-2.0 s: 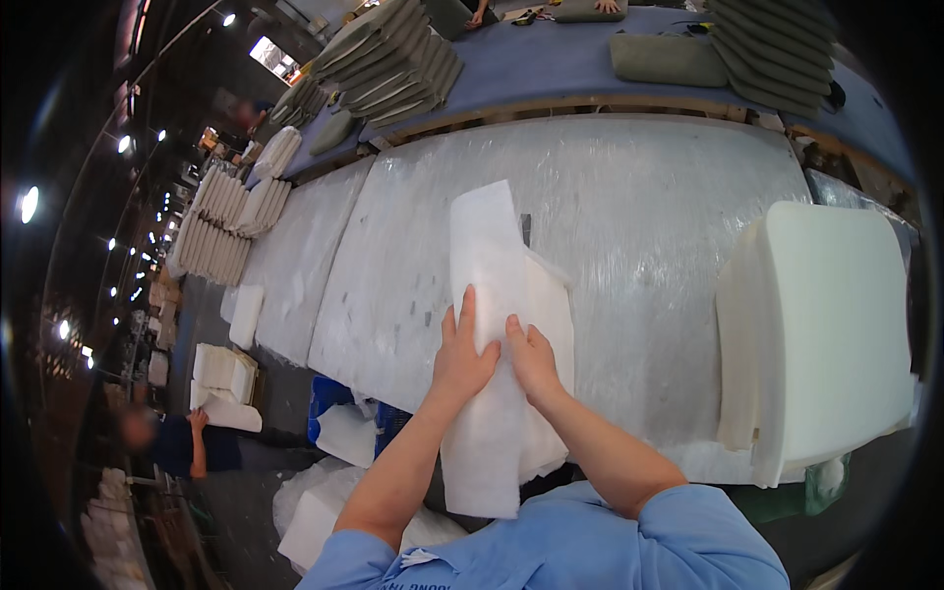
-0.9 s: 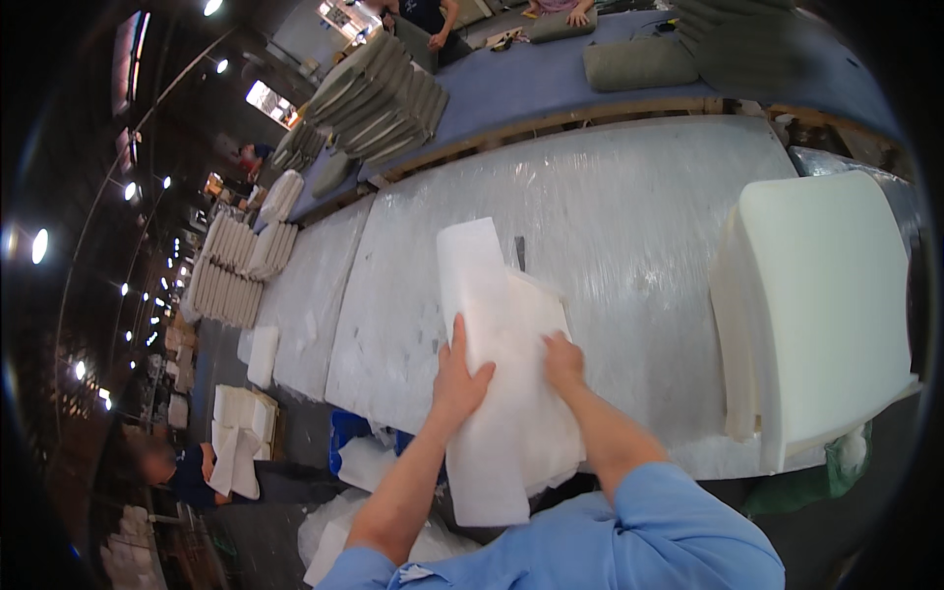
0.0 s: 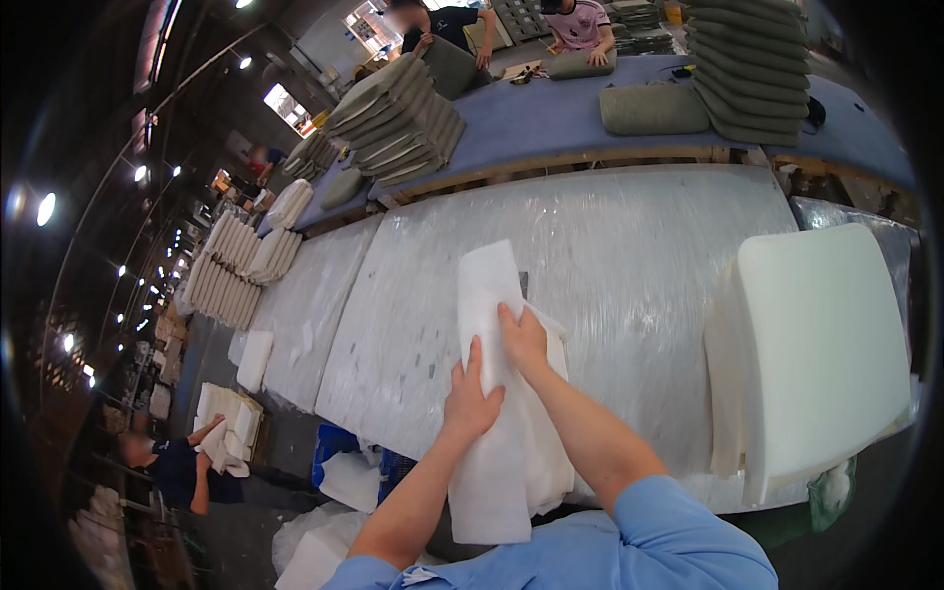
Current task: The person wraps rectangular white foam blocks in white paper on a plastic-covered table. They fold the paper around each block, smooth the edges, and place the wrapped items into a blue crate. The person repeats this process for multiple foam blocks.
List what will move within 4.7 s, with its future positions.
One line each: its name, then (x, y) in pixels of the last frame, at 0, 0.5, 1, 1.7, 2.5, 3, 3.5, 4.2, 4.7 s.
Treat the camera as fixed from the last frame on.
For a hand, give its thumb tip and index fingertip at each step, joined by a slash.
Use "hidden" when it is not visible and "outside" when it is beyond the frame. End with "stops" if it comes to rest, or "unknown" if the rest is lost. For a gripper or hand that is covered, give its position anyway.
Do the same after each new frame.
white foam cushion wrapped in batting: (504, 406) (506, 403) (502, 403) (516, 390) (514, 400) (514, 400) (518, 395) (514, 397) (504, 406)
left hand: (501, 391)/(470, 338) (491, 324)/(463, 295) (492, 339)/(475, 297) (504, 329)/(493, 289) (504, 324)/(501, 292) (500, 328)/(495, 294) (504, 321)/(502, 285) (502, 301)/(494, 284) (477, 421)/(458, 367)
right hand: (505, 301)/(512, 315) (507, 316)/(514, 331) (508, 324)/(512, 335) (527, 273)/(512, 293) (550, 353)/(555, 362) (505, 307)/(507, 323) (518, 307)/(524, 317) (510, 350)/(515, 357) (549, 425)/(540, 435)

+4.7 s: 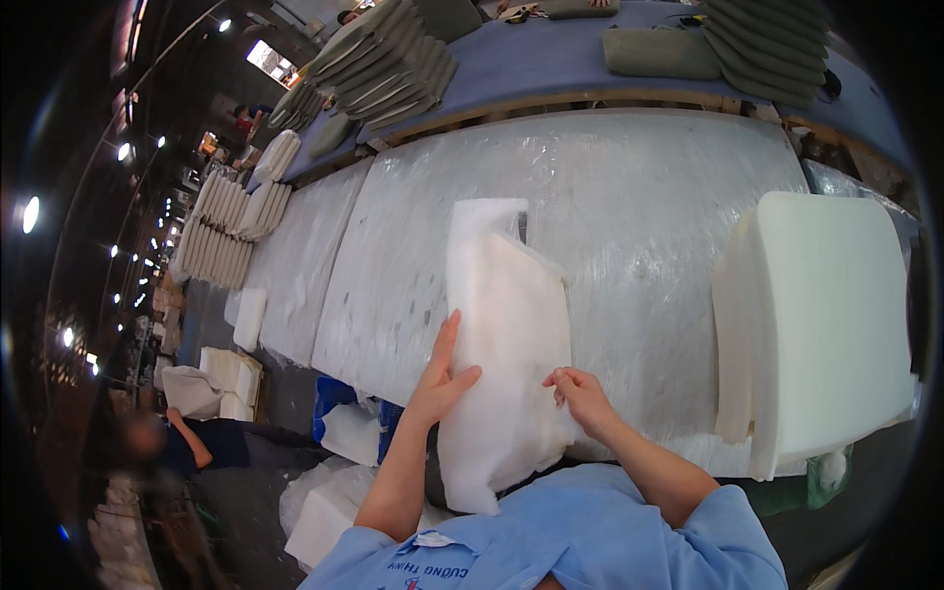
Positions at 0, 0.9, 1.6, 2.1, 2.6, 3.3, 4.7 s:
white foam cushion wrapped in batting: (506, 354) (512, 352) (510, 353) (532, 357) (525, 364) (522, 359) (533, 358)
left hand: (478, 372)/(456, 312) (510, 387)/(502, 334) (501, 384)/(489, 331) (523, 380)/(516, 323) (525, 387)/(513, 334) (519, 407)/(528, 364) (526, 443)/(536, 405)
right hand: (553, 375)/(543, 385) (527, 355)/(531, 370) (562, 374)/(564, 374) (554, 341)/(561, 348) (531, 397)/(530, 401) (560, 376)/(557, 384) (526, 426)/(533, 421)

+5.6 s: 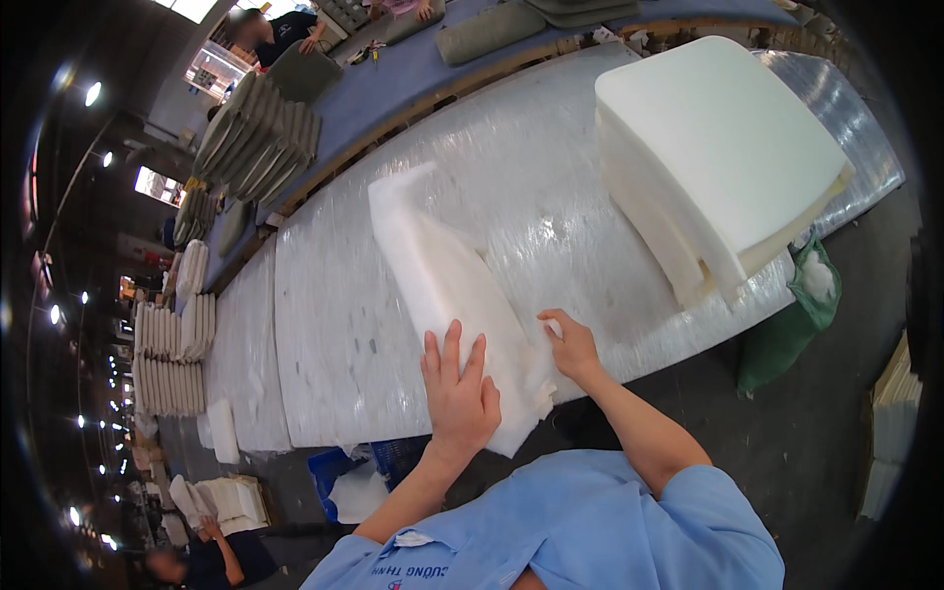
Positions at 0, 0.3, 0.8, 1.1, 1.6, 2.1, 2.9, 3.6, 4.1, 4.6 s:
white foam cushion wrapped in batting: (460, 313) (464, 309) (460, 311) (459, 316) (466, 311) (484, 259) (414, 366) (426, 369) (443, 362) (454, 352)
left hand: (485, 382)/(481, 342) (490, 378)/(488, 335) (479, 381)/(476, 340) (480, 384)/(483, 344) (474, 397)/(507, 387) (419, 249)/(421, 213) (380, 407)/(367, 342) (383, 380)/(362, 338) (390, 366)/(358, 341) (392, 362)/(360, 339)
right hand: (545, 331)/(544, 321) (498, 356)/(508, 349) (497, 370)/(497, 360) (556, 368)/(559, 360) (536, 426)/(545, 385) (584, 315)/(580, 282) (460, 363)/(455, 321) (352, 378)/(374, 339) (369, 349)/(401, 360) (392, 341)/(420, 353)

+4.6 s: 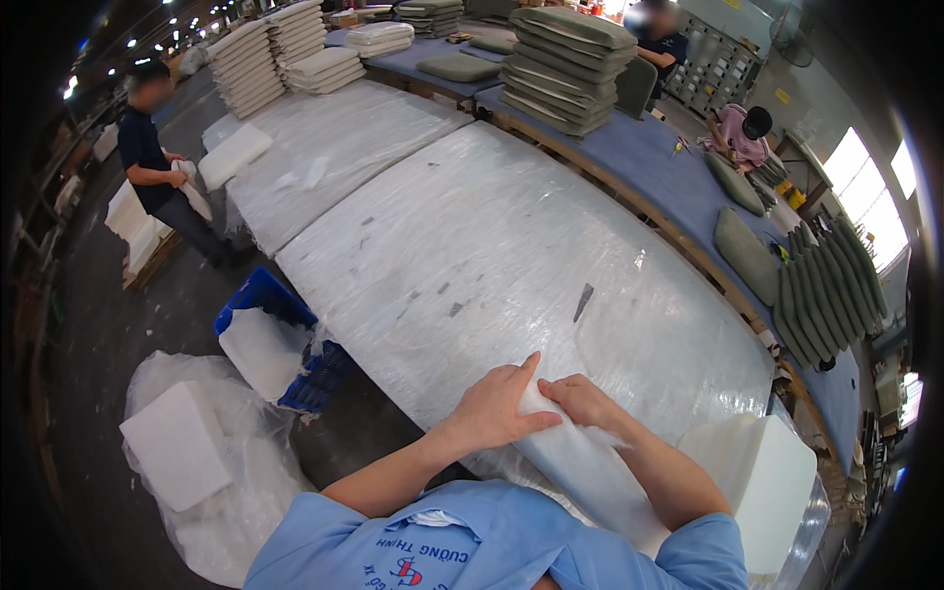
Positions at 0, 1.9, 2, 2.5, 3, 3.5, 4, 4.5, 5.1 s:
white foam cushion wrapped in batting: (587, 460) (603, 466) (599, 466) (583, 460) (594, 457) (603, 459) (597, 464) (597, 465) (616, 458)
left hand: (554, 421)/(530, 357) (561, 410)/(558, 402) (561, 409)/(558, 401) (585, 452)/(608, 410) (592, 439)/(604, 392) (609, 446)/(612, 394) (606, 467)/(615, 407) (612, 463)/(630, 414) (638, 460)/(653, 425)
right hand: (539, 383)/(538, 411) (568, 424)/(588, 426) (565, 422)/(583, 426) (556, 412)/(540, 418) (601, 402)/(593, 414) (598, 429)/(583, 438) (589, 417)/(577, 426) (616, 431)/(598, 433) (642, 484)/(650, 478)

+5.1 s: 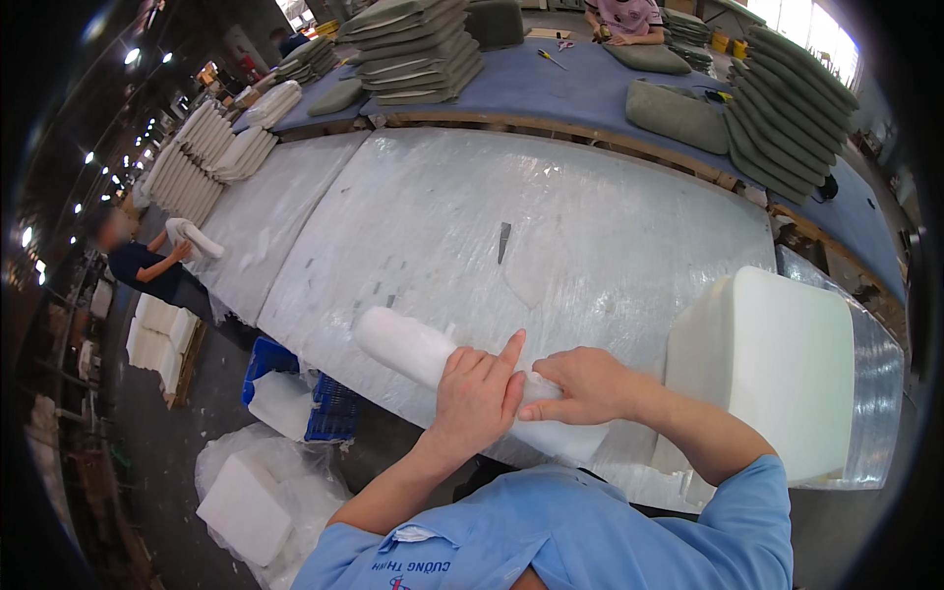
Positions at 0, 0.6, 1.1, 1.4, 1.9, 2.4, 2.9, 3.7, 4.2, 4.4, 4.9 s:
white foam cushion wrapped in batting: (484, 383) (489, 383) (484, 392) (485, 392) (489, 388) (490, 393) (487, 392) (480, 382) (477, 397) (476, 397) (481, 414)
wad of white batting scraps: hidden hidden hidden hidden hidden (568, 367) (526, 371) (500, 352) (496, 343) (479, 366) (449, 344)
left hand: (518, 380)/(517, 336) (551, 401)/(531, 333) (536, 413)/(506, 330) (534, 417)/(497, 327) (540, 411)/(512, 324) (535, 418)/(506, 328) (540, 418)/(497, 325) (486, 395)/(427, 336) (473, 390)/(426, 333) (469, 394)/(417, 335) (422, 382)/(371, 333)
right hand: (526, 406)/(561, 396) (533, 371)/(529, 392) (525, 366)/(523, 367) (517, 382)/(525, 392) (543, 404)/(550, 403) (554, 380)/(551, 380) (516, 379)/(512, 384) (485, 362)/(491, 369) (483, 358)/(482, 361) (465, 375)/(465, 377) (439, 361)/(442, 360)

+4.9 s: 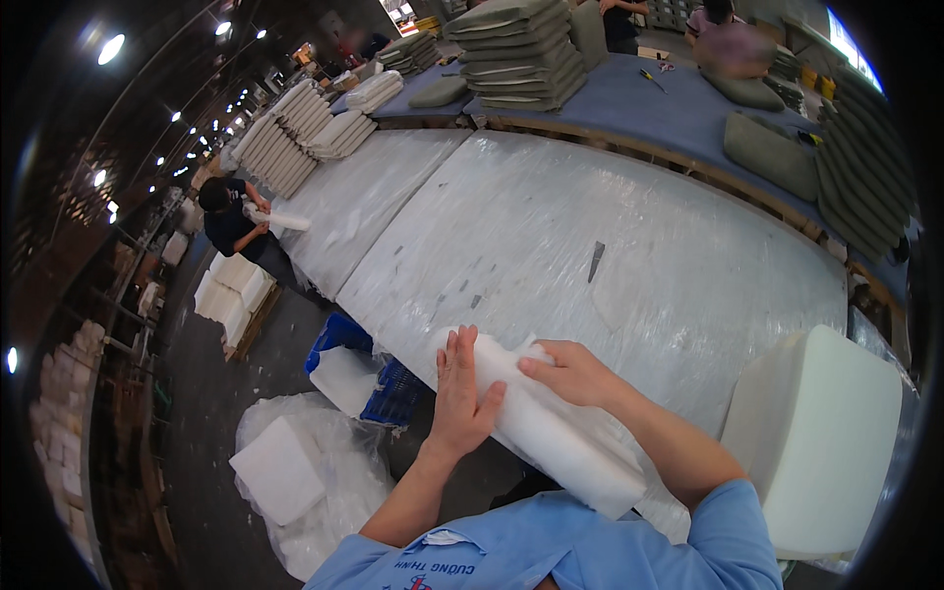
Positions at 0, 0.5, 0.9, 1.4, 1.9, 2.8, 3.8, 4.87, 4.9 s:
white foam cushion wrapped in batting: (553, 428) (547, 427) (548, 434) (546, 435) (546, 435) (604, 393) (621, 460) (611, 393) (611, 391)
wad of white batting scraps: (537, 354) (517, 366) (526, 359) (523, 365) (540, 355) outside hidden hidden hidden
left hand: (504, 386)/(464, 329) (498, 392)/(456, 334) (495, 401)/(455, 342) (498, 406)/(454, 345) (488, 392)/(460, 338) (602, 311)/(583, 315) (640, 427)/(611, 412) (640, 364)/(625, 367) (643, 366)/(626, 369)
right hand: (524, 369)/(526, 368) (501, 373)/(502, 383) (513, 370)/(516, 365) (512, 372)/(516, 367) (530, 366)/(535, 353) outside (755, 568)/(753, 566) unknown

